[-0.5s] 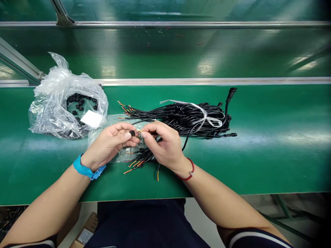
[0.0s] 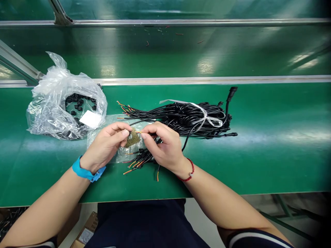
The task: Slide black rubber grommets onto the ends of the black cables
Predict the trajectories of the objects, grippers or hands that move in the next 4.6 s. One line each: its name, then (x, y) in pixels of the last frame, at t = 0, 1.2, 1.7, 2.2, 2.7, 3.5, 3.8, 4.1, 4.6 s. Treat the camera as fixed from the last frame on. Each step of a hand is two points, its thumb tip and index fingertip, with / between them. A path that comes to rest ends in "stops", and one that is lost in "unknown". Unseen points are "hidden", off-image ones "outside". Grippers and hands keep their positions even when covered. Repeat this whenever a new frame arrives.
black rubber grommet: (130, 134) (132, 133) (132, 133) (133, 135) (134, 135) (135, 133) (137, 136) (141, 136) (140, 131)
left hand: (130, 132)/(131, 130) (133, 134)/(136, 130) (132, 134)/(136, 130) (132, 137)/(136, 131) (135, 138)/(136, 131) (136, 133)/(138, 134) (139, 139)/(140, 134) (139, 139)/(144, 135) (143, 135)/(142, 130)
right hand: (143, 133)/(142, 137) (143, 136)/(140, 140) (143, 138)/(139, 141) (143, 135)/(141, 141) (142, 140)/(140, 137) (148, 133)/(143, 135) (148, 136)/(144, 140) (149, 136)/(146, 141) (147, 131)/(143, 136)

